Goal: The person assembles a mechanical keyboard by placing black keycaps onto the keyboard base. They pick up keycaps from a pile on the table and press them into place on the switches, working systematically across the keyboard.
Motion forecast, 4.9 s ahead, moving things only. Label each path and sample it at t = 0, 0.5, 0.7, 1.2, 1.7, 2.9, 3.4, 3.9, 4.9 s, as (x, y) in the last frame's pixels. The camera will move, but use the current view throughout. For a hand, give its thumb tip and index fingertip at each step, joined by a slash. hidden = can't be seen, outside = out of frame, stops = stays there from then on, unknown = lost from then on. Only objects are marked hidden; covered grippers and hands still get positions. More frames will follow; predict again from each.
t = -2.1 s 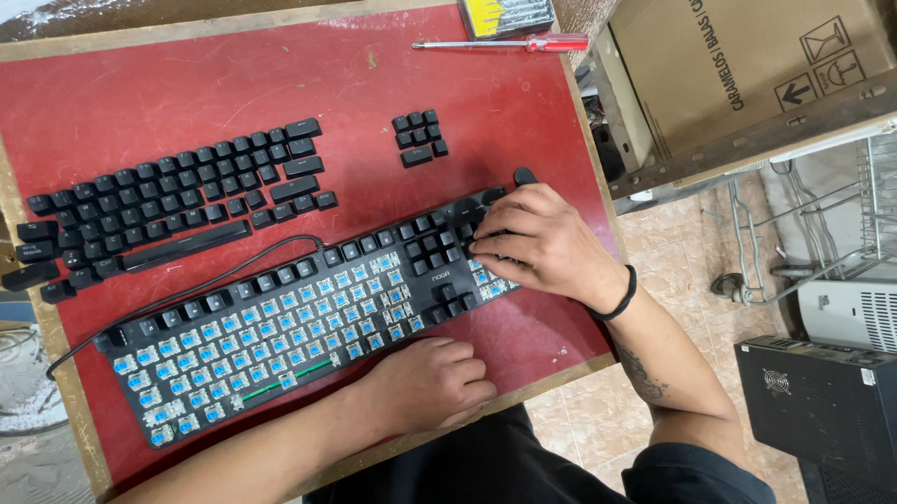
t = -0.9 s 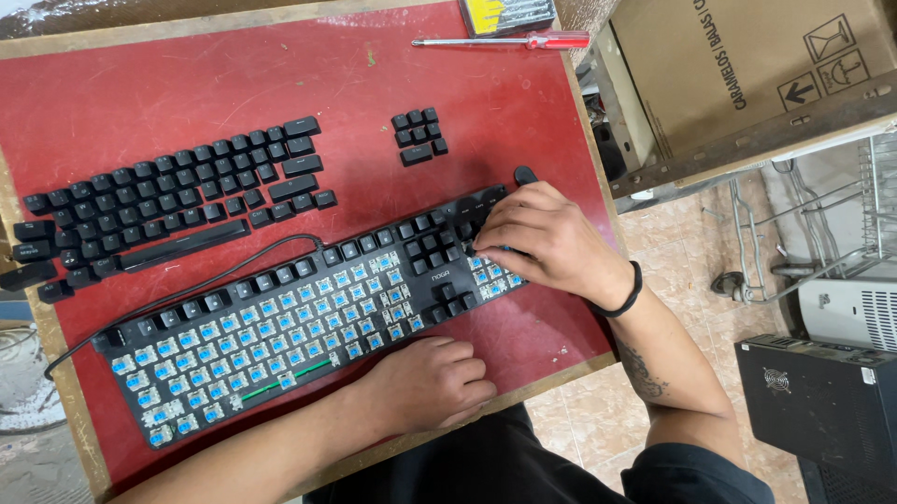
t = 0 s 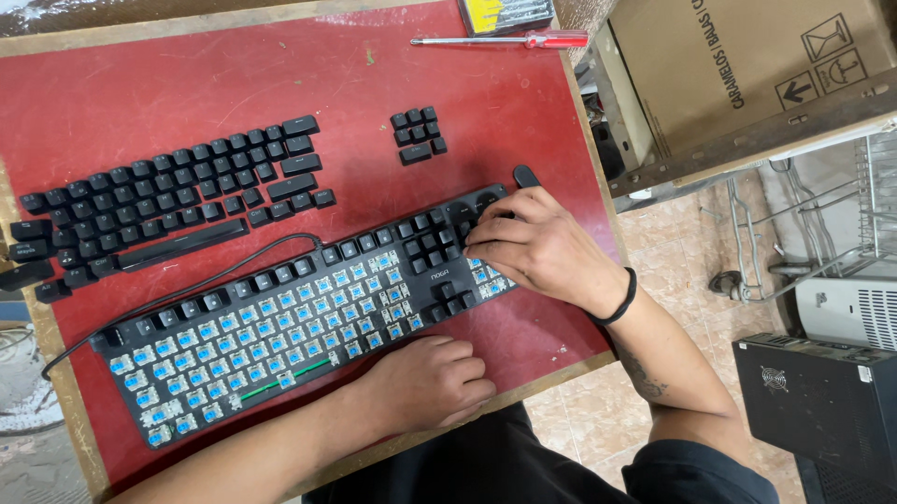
small black keycap: (428, 113) (428, 113) (428, 113) (428, 113) (433, 107) (508, 248) stops
small black keycap: (413, 116) (413, 116) (413, 116) (413, 116) (413, 116) (413, 116) (413, 116) (413, 116) (460, 140)
right hand: (475, 261)/(465, 253) (510, 233)/(486, 244) (494, 244)/(477, 249) (505, 197)/(484, 197) (470, 111)/(441, 107) (510, 258)/(507, 251) (517, 263)/(508, 248) (466, 109)/(442, 112) (464, 151)/(463, 136)

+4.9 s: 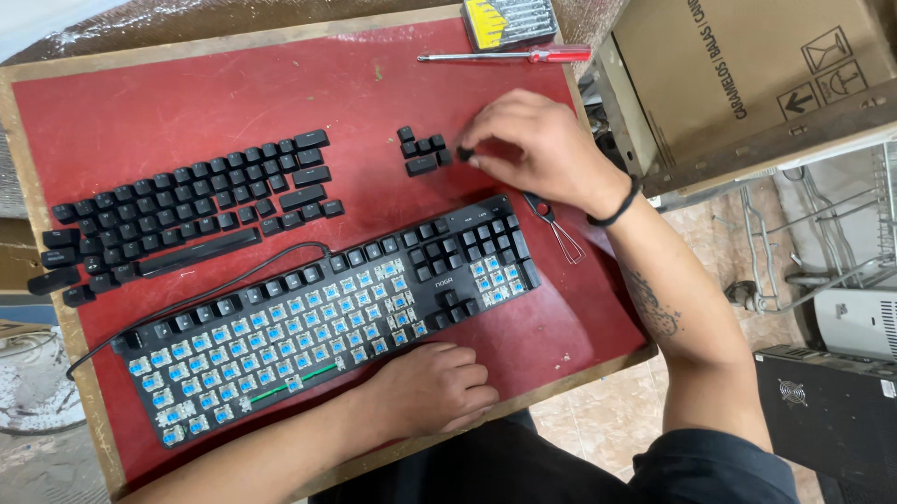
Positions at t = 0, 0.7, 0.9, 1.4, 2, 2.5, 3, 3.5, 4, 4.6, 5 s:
small black keycap: (464, 153) (492, 260) stops
small black keycap: (405, 133) (405, 133) (405, 133) (405, 133) (402, 131) (403, 116) (429, 140) (478, 269) stops
small black keycap: (437, 141) (437, 141) (437, 141) (437, 141) (437, 141) (437, 141) (437, 141) (437, 141) (437, 141) (437, 141) (449, 127)
right hand: (469, 163)/(466, 149) (500, 276)/(496, 267) (505, 274)/(492, 267) (537, 203)/(512, 207) (431, 111)/(406, 120) (426, 102)/(407, 110) (440, 144)/(432, 135) (484, 274)/(484, 272) (490, 277)/(482, 271) (481, 147)/(455, 147) (470, 127)/(452, 124)

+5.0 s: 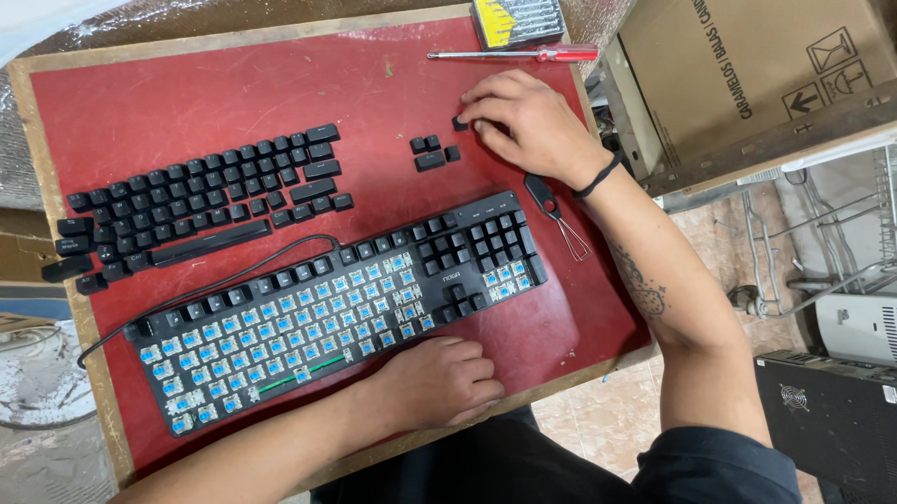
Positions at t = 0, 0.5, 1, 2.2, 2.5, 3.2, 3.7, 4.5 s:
small black keycap: (460, 123) (477, 143) (524, 262) stops
small black keycap: (432, 141) (432, 141) (432, 141) (432, 141) (432, 141) (446, 140) (510, 265) (506, 273)
right hand: (480, 124)/(463, 121) (485, 146)/(481, 139) (528, 275)/(524, 267) (491, 182)/(482, 176) (452, 138)/(435, 143) (453, 145)/(446, 136) (513, 272)/(508, 259) (516, 278)/(511, 275)

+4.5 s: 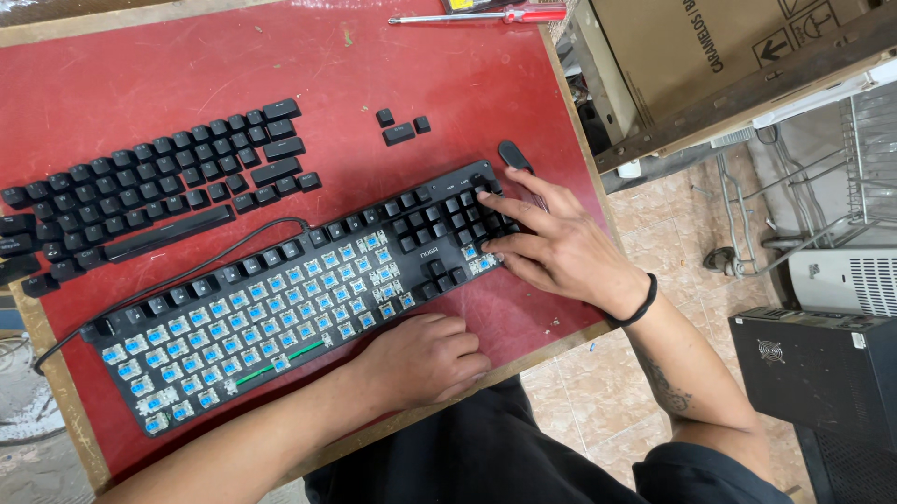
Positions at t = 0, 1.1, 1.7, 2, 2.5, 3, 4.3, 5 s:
small black keycap: (384, 118) (385, 101) (404, 125) (461, 233) (469, 252) stops
wide black keycap: (398, 133) (398, 133) (398, 133) (398, 133) (398, 133) (398, 133) (466, 221) (491, 269)
right hand: (495, 249)/(490, 246) (405, 90)/(386, 95) (409, 136)/(405, 122) (468, 243)/(463, 229) (475, 259)/(473, 254) (480, 243)/(474, 240) (468, 228)/(461, 219) (494, 275)/(488, 270)

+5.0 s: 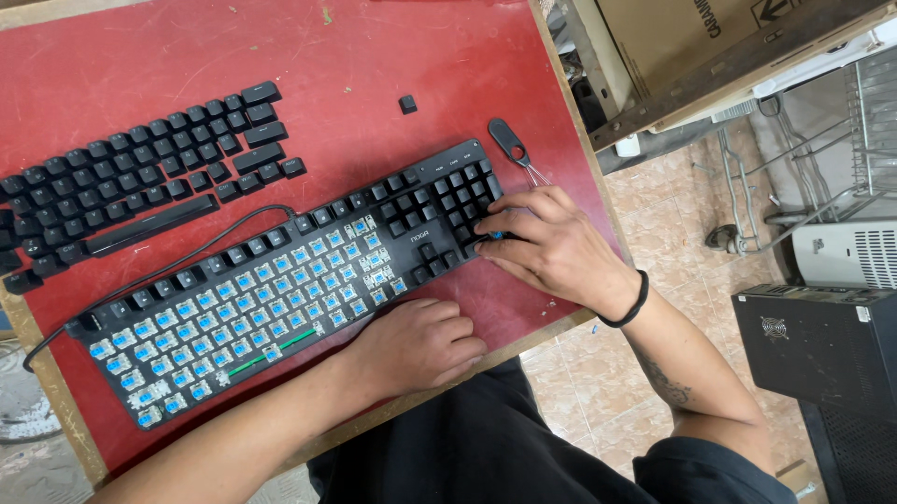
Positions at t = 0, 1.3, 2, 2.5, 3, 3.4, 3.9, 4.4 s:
small black keycap: (408, 104) (407, 105) (483, 183) (504, 231) stops
left hand: (482, 354)/(466, 349) (476, 355)/(474, 350) (484, 356)/(462, 356) (485, 352)/(464, 354) (484, 351)/(463, 354) (483, 354)/(475, 345) (487, 357)/(469, 348) (458, 330)/(443, 344)
right hand: (487, 258)/(481, 252) (425, 116)/(414, 101) (486, 197)/(481, 183) (509, 249)/(504, 234) (507, 244)/(508, 238) (503, 249)/(501, 233) (503, 260)/(499, 239) outside/(445, 483)

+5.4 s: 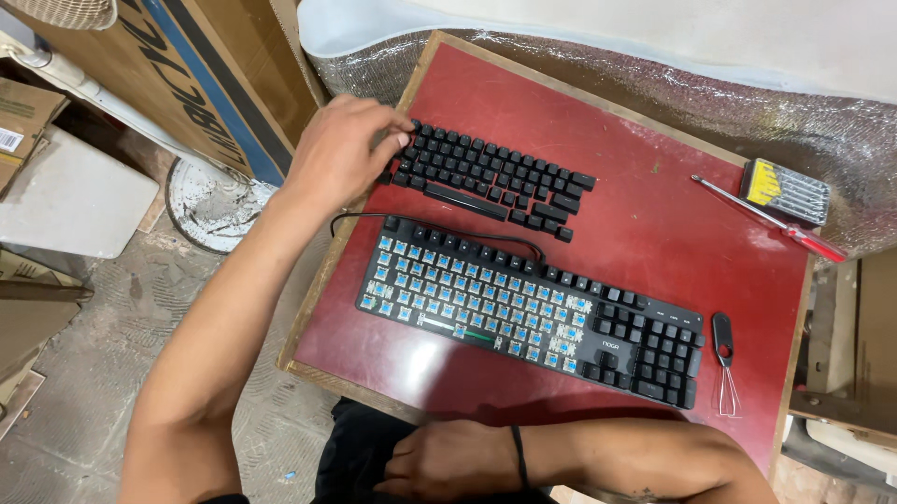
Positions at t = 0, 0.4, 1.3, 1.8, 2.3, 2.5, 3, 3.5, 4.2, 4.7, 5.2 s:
small black keycap: (413, 126) (416, 122) (379, 213) (385, 240) stops
medium-width black keycap: (402, 139) (402, 139) (402, 139) (402, 139) (402, 139) (402, 139) (400, 125) (400, 114) (383, 253) stops
left hand: (410, 141)/(411, 129) (412, 125)/(417, 115) (384, 233)/(381, 207) (383, 250)/(385, 238) (358, 244)/(383, 240) (336, 180)/(372, 178) (373, 125)/(394, 124) (398, 123)/(400, 104) (376, 261)/(384, 254) (369, 266)/(379, 258) (351, 270)/(374, 250)

